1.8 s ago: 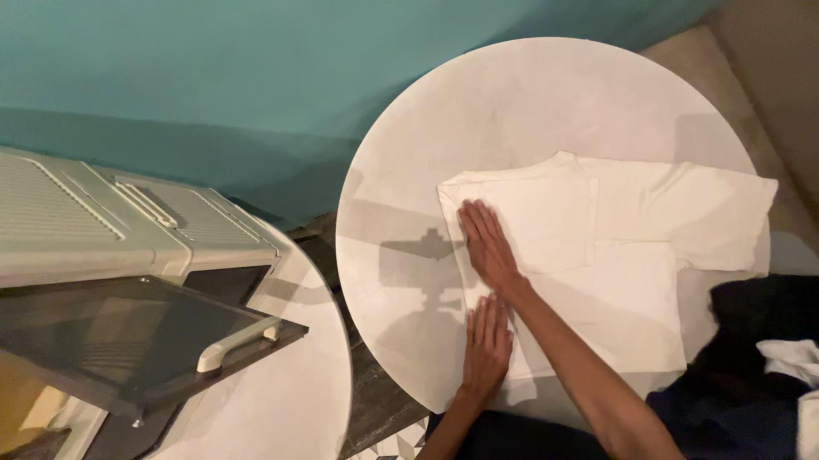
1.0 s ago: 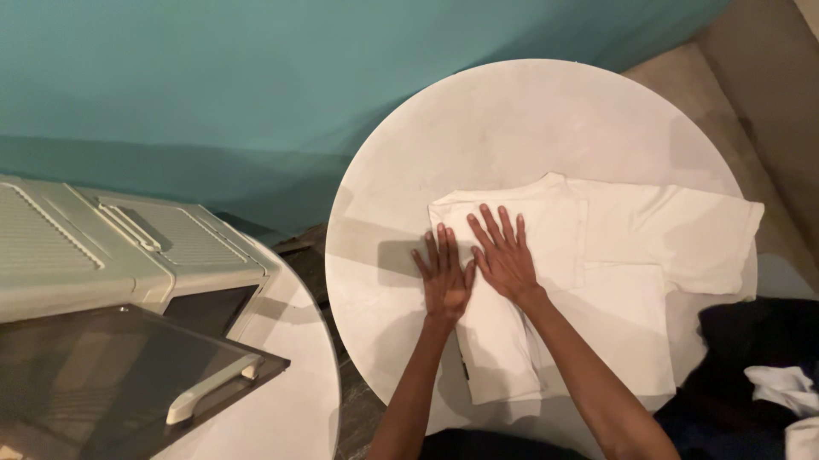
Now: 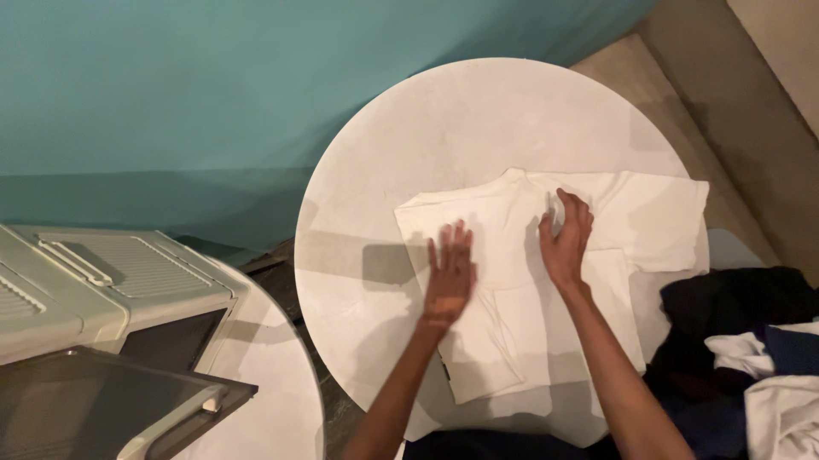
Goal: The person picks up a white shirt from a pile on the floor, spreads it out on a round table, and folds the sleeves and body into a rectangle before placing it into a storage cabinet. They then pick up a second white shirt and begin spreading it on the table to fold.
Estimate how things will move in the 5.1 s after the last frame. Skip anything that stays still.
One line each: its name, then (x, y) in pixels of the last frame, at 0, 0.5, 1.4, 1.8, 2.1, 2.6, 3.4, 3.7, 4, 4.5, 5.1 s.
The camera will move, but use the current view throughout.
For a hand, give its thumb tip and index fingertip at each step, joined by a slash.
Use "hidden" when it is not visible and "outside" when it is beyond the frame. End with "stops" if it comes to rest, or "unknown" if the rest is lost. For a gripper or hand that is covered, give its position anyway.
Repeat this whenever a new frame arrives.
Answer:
white printed T-shirt: (544, 275) (542, 272) (541, 277) (539, 276) (542, 276) (541, 274) (542, 267) (544, 265) (546, 270) (517, 271) (467, 269)
left hand: (472, 262)/(462, 228) (500, 279)/(483, 243) (418, 256)/(437, 249) (426, 266)/(422, 260) (431, 267)/(421, 257) (430, 236)/(421, 240) (466, 201)/(458, 203) (469, 233)/(472, 214) (482, 247)/(474, 213) (449, 259)/(429, 226) (404, 267)/(387, 246)
right hand: (545, 218)/(557, 192) (539, 213)/(549, 194) (448, 269)/(447, 238) (495, 275)/(496, 257) (476, 306)/(476, 281) (498, 288)/(503, 275) (496, 278)/(504, 273) (488, 288)/(486, 266) (471, 304)/(479, 268) (510, 338)/(506, 310) (568, 306)/(574, 281)

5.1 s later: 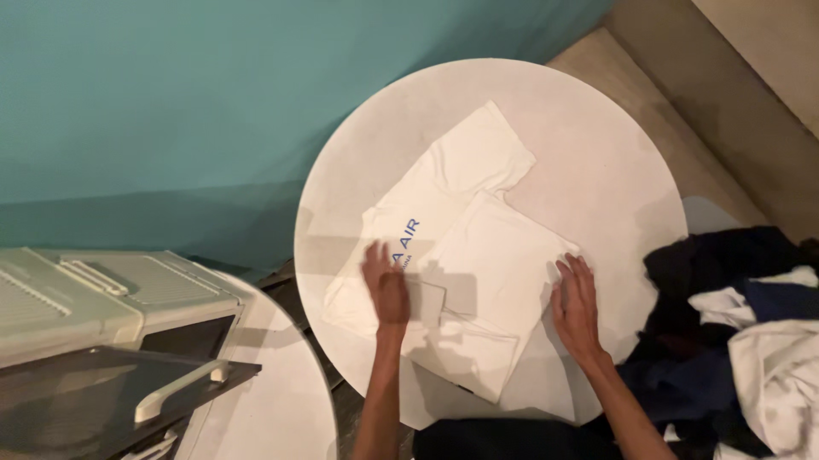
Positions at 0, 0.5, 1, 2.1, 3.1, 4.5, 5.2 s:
white printed T-shirt: (458, 262) (464, 257) (462, 244) (477, 249) (431, 310) stops
left hand: (399, 266)/(381, 248) (418, 234)/(397, 203) (443, 185)/(427, 161) (484, 131)/(483, 122) (344, 313)/(346, 302) (361, 347)/(361, 332) (365, 343)/(364, 330)
right hand: (558, 288)/(561, 263) (539, 277)/(556, 243) (566, 255)/(575, 229) (568, 259)/(568, 238) (512, 344)/(507, 330) (435, 327)/(431, 329) (429, 346)/(421, 328)

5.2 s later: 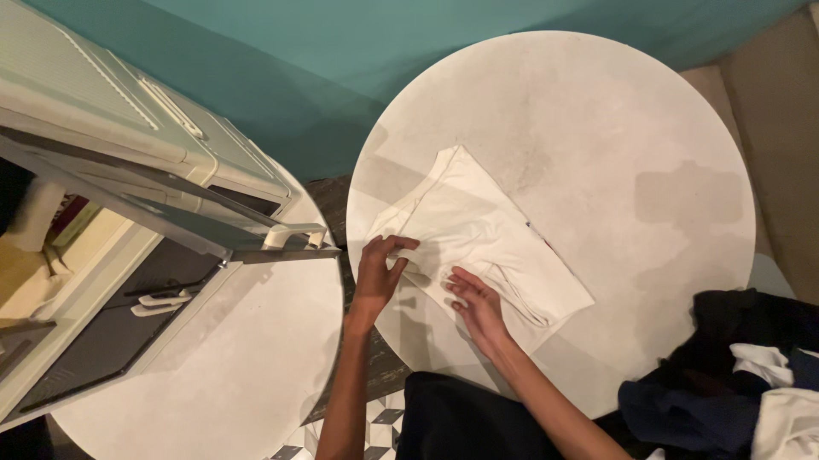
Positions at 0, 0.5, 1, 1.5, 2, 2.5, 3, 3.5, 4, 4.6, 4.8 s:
left hand: (406, 260)/(412, 247) (401, 260)/(409, 250) (440, 211)/(428, 186) (410, 203)/(410, 206) (374, 183)/(375, 172) (447, 154)/(439, 155) (467, 139)/(459, 143) (471, 144)/(469, 129) (506, 185)/(499, 162) (482, 200)/(463, 172) (425, 214)/(415, 198)
right hand: (456, 290)/(452, 272) (468, 290)/(470, 280) (498, 240)/(509, 231) (499, 253)/(515, 227) (501, 254)/(513, 230) (552, 242)/(556, 231) (560, 253)/(566, 253) (560, 254)/(567, 246) (559, 255)/(567, 238) (537, 265)/(543, 236) (490, 251)/(493, 230)

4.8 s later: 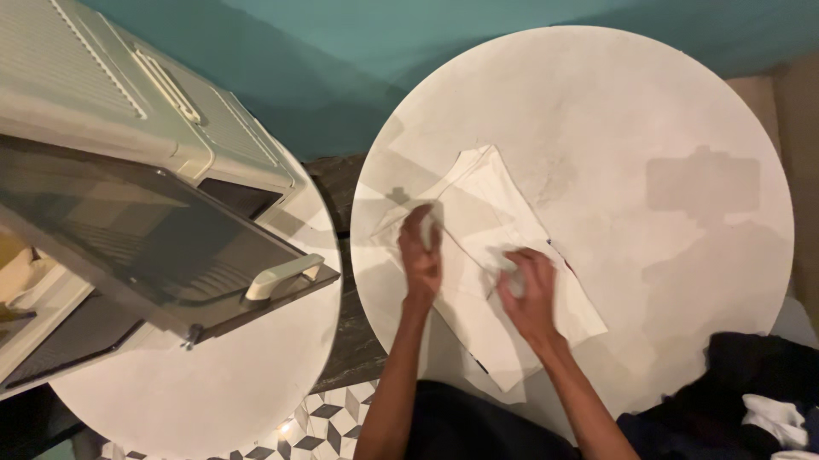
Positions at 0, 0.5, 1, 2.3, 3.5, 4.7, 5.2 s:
left hand: (438, 224)/(430, 205) (414, 225)/(415, 211) (433, 216)/(435, 211) (492, 252)/(501, 245) (484, 245)/(498, 229) (399, 226)/(392, 215) (387, 229)/(377, 223)
right hand: (500, 273)/(507, 253) (465, 235)/(463, 226) (512, 220)/(514, 216) (533, 210)/(533, 207) (536, 211)/(536, 206) (462, 256)/(456, 240) (505, 288)/(499, 274)

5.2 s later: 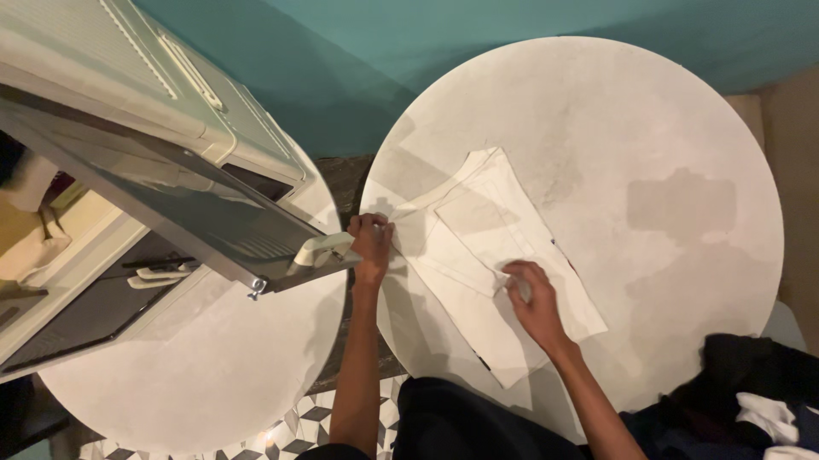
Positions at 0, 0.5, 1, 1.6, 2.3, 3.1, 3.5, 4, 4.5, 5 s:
white printed T-shirt: (493, 262) (500, 267) (502, 269) (504, 270) (494, 285) (481, 309) (479, 302) (475, 314) stops
left hand: (392, 227)/(382, 221) (426, 246)/(407, 216) (535, 229)/(533, 192) (546, 252)/(541, 208) (507, 385)/(510, 374) (450, 340)/(448, 332) (437, 347)/(418, 329) (446, 356)/(429, 335) (475, 363)/(459, 327) (475, 389)/(456, 331)
right hand: (509, 286)/(503, 272) (579, 310)/(587, 283) (558, 321)/(570, 289) (549, 336)/(570, 296) (591, 352)/(600, 343) (546, 341)/(548, 336) (545, 331)/(547, 322) (538, 346)/(546, 320) (506, 360)/(506, 323) (520, 385)/(513, 329)

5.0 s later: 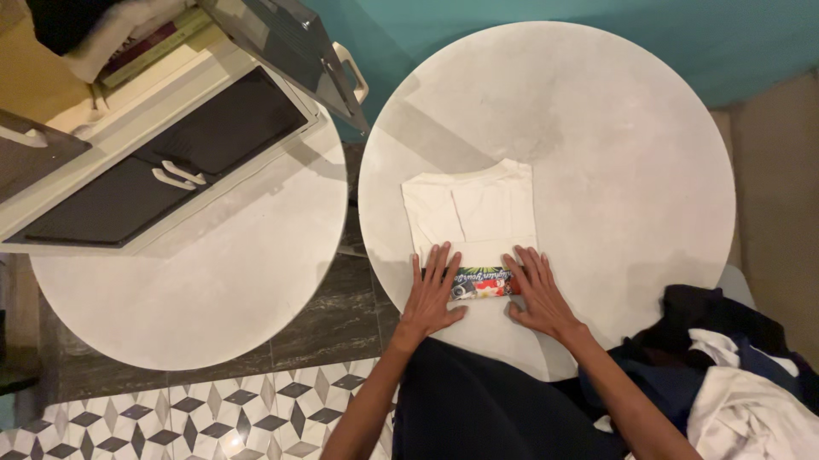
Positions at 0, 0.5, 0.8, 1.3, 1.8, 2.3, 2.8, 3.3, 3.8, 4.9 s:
white printed T-shirt: (471, 234) (469, 232) (475, 249) (475, 246) (472, 243) (473, 248) (474, 247) (476, 243) (504, 229) (492, 238)
left hand: (466, 307)/(453, 251) (452, 296)/(450, 270) (443, 258)/(441, 255) (430, 241)/(428, 238) (424, 241)/(410, 234) (458, 256)/(440, 227) (456, 257)/(439, 227) (430, 242)/(401, 219) (441, 239)/(438, 225) (440, 230)/(427, 212)
right hand: (507, 305)/(506, 251) (525, 284)/(515, 257) (531, 255)/(526, 252) (523, 238)/(529, 231) (526, 238)/(541, 225) (492, 251)/(495, 220) (516, 247)/(534, 218) (517, 233)/(542, 219) (552, 242)/(563, 229) (506, 308)/(500, 304)

